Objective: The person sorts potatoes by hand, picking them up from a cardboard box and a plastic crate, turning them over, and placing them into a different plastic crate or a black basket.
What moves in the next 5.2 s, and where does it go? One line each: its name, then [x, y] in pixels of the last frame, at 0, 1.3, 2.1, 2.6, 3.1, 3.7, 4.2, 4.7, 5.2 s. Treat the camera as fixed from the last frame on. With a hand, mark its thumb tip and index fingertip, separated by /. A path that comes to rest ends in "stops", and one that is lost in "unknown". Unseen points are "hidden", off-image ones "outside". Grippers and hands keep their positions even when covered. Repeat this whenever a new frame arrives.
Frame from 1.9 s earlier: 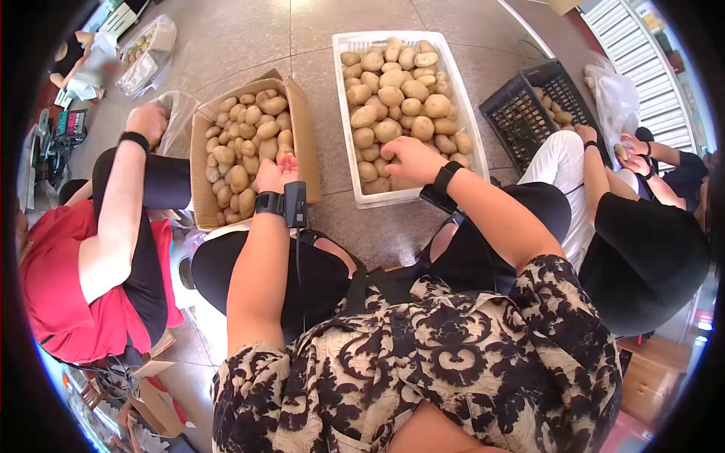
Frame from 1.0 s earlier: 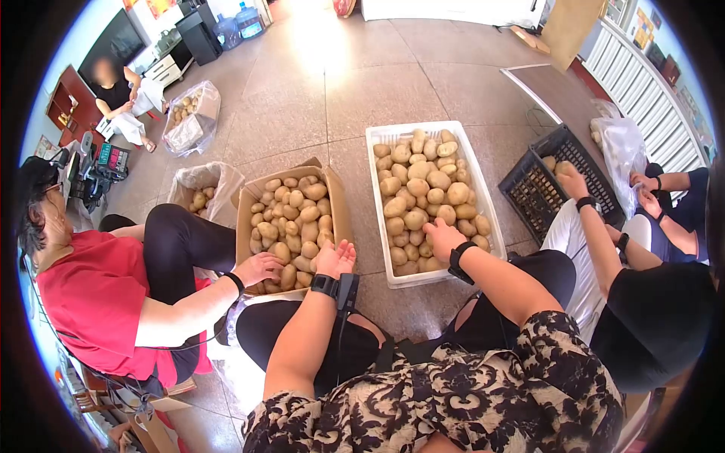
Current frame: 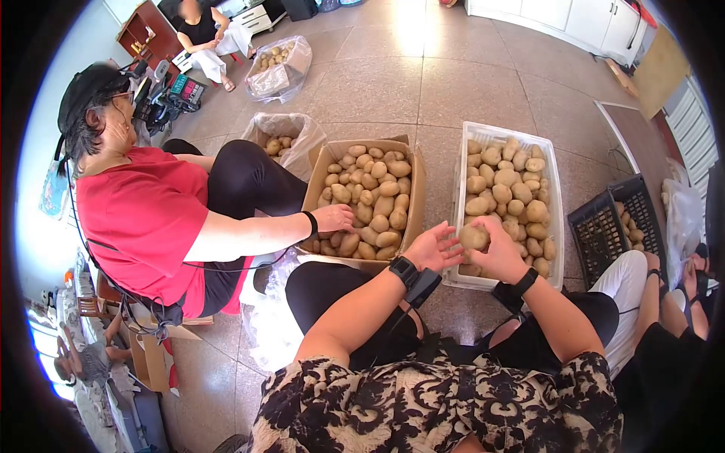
small oval potato: hidden hidden hidden [512, 233] [510, 233] [487, 241] [440, 243] [401, 216] [398, 217]
left hand: [446, 224]/[455, 230] [393, 227]/[384, 226] [388, 226]/[380, 232] [397, 213]/[401, 218] [412, 217]/[417, 221] [427, 222]/[434, 227] [446, 228]/[449, 232] [398, 212]/[398, 212] [388, 224]/[380, 233]
right hand: [475, 250]/[477, 225] [478, 264]/[476, 245] [492, 265]/[492, 247] [507, 257]/[510, 245] [504, 259]/[509, 240] [487, 242]/[489, 233] [467, 258]/[463, 250] [474, 260]/[473, 253] [476, 264]/[476, 255]

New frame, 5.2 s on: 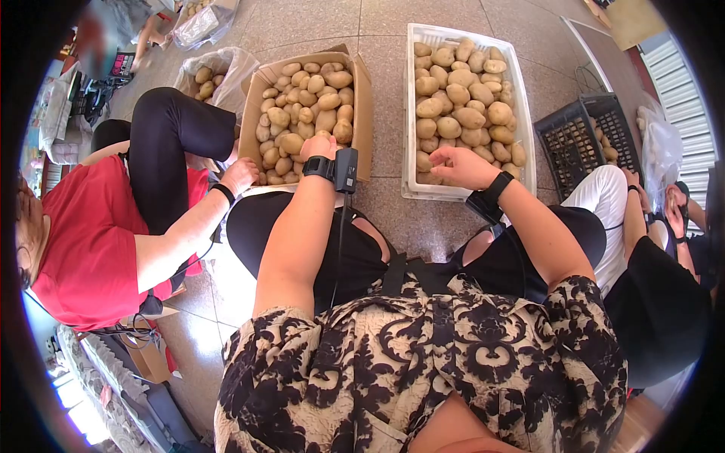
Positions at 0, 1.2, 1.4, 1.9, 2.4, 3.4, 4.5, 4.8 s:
small brown potato: hidden hidden hidden [467, 128] [468, 135] [392, 157] [341, 133] hidden
left hand: [331, 140]/[325, 150] [320, 129]/[327, 130] [339, 124]/[346, 126] [352, 127]/[359, 129] [356, 128]/[364, 131] [395, 134]/[400, 142] [327, 129]/[334, 128] [352, 128]/[357, 130]
right hand: [436, 171]/[436, 162] [447, 149]/[446, 133] [462, 134]/[463, 112] [464, 138]/[467, 114] [467, 149]/[467, 129] [416, 164]/[405, 146] [445, 164]/[445, 151] [458, 153]/[460, 142]

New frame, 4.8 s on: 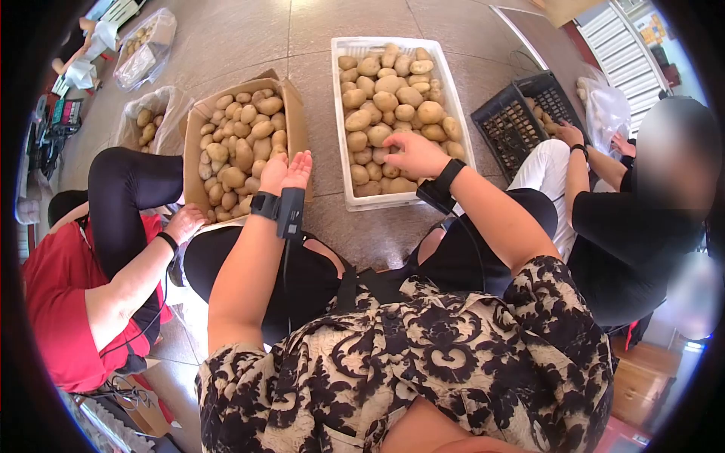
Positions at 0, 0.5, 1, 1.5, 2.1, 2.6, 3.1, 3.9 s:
oblong pale potato: [452, 128] [453, 122] [446, 120] [440, 125] [391, 133] [307, 151] [245, 150] hidden
left hand: [284, 155]/[289, 155] [311, 112]/[313, 119] [345, 114]/[351, 120] [356, 114]/[363, 119] [358, 123]/[365, 131] [306, 133]/[308, 138] [252, 149]/[253, 152] [307, 124]/[314, 130]
right hand: [389, 161]/[389, 149] [451, 126]/[456, 110] [444, 132]/[447, 115] [443, 132]/[447, 119] [390, 137]/[390, 130] [398, 149]/[394, 140] [418, 138]/[418, 117] [419, 125]/[421, 97]

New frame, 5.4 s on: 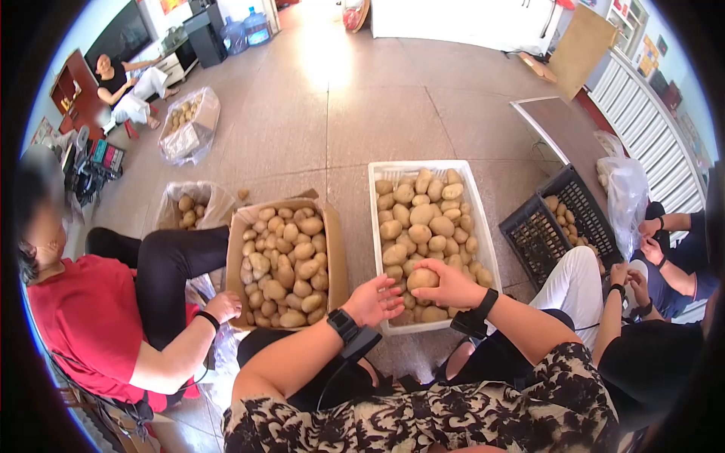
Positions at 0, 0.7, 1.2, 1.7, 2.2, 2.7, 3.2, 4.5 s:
large tan potato: [423, 280] [367, 289] [299, 289] [295, 283] [289, 275] hidden hidden hidden
oval tan potato: hidden hidden hidden hidden hidden hidden [454, 288] [375, 291]
left hand: [384, 277]/[393, 284] [371, 268]/[372, 273] [319, 274]/[318, 275] [295, 279]/[294, 279] [294, 274]/[299, 279] [331, 269]/[333, 274] [341, 272]/[343, 273] [373, 278]/[379, 280]
right hand: [418, 295]/[418, 273] [419, 299]/[415, 286] [423, 295]/[419, 283] [429, 289]/[429, 274] [442, 291]/[442, 270] [446, 303]/[438, 275] [452, 302]/[453, 282] [405, 314]/[396, 292]

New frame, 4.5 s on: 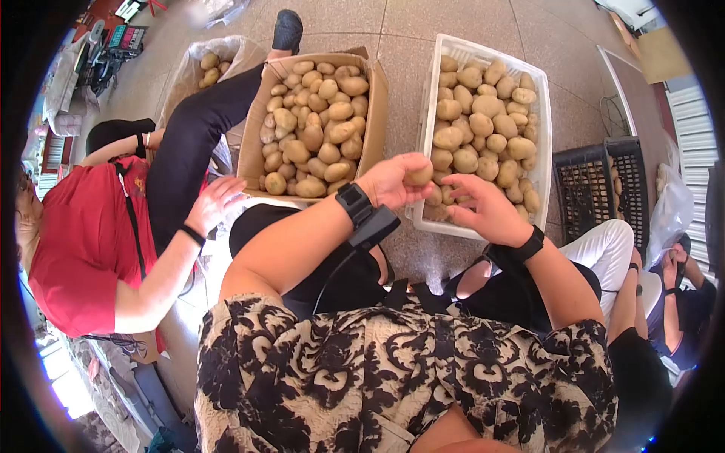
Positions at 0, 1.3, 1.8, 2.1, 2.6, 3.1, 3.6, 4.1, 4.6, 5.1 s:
oval tan potato: [418, 174] [343, 132] stops
round golden potato: hidden [486, 194] [482, 195] [481, 196] [479, 185] [412, 187] [364, 169] [330, 152] hidden hidden
left hand: [423, 158]/[428, 162] [339, 137]/[338, 141] [364, 142]/[363, 151] [370, 144]/[370, 148] [391, 151]/[392, 154] [419, 161]/[429, 169] [370, 152]/[369, 151] [325, 156]/[321, 157] [338, 137]/[335, 142] [362, 141]/[363, 146]
right hand: [453, 212]/[449, 183] [486, 211]/[486, 187] [486, 212]/[478, 184] [488, 212]/[473, 190] [483, 202]/[475, 182] [459, 211]/[444, 182] [467, 197]/[460, 179] [507, 178]/[516, 153] [518, 189]/[525, 172] [522, 186]/[525, 173]

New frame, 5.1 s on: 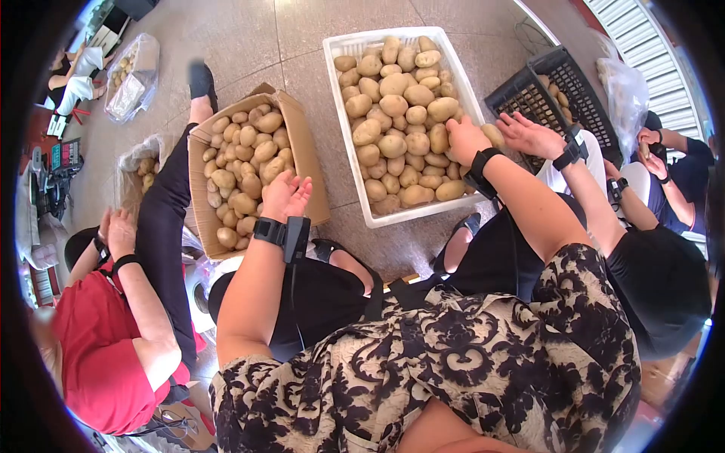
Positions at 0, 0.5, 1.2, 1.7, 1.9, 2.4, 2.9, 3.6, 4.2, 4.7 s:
small tan potato: hidden hidden [397, 183] [314, 190] [289, 192] [279, 198] hidden hidden hidden hidden
oval yellowish potato: hidden hidden hidden hidden hidden hidden [429, 181] [399, 182] [308, 200] [284, 186]
left hand: [289, 171]/[293, 174] [310, 173]/[314, 175] [370, 179]/[385, 179] [305, 173]/[313, 174] [276, 182]/[285, 179] [281, 195]/[279, 205] [295, 181]/[300, 180] [328, 186]/[333, 185] [299, 184]/[302, 181] [283, 188]/[283, 199]
right hand: [456, 143]/[454, 130] [456, 160]/[458, 142] [394, 199]/[389, 177] [427, 193]/[435, 172] [425, 194]/[433, 172] [429, 193]/[429, 170] [431, 196]/[432, 173] [397, 191]/[398, 170] [408, 188]/[412, 162] [432, 186]/[431, 160]

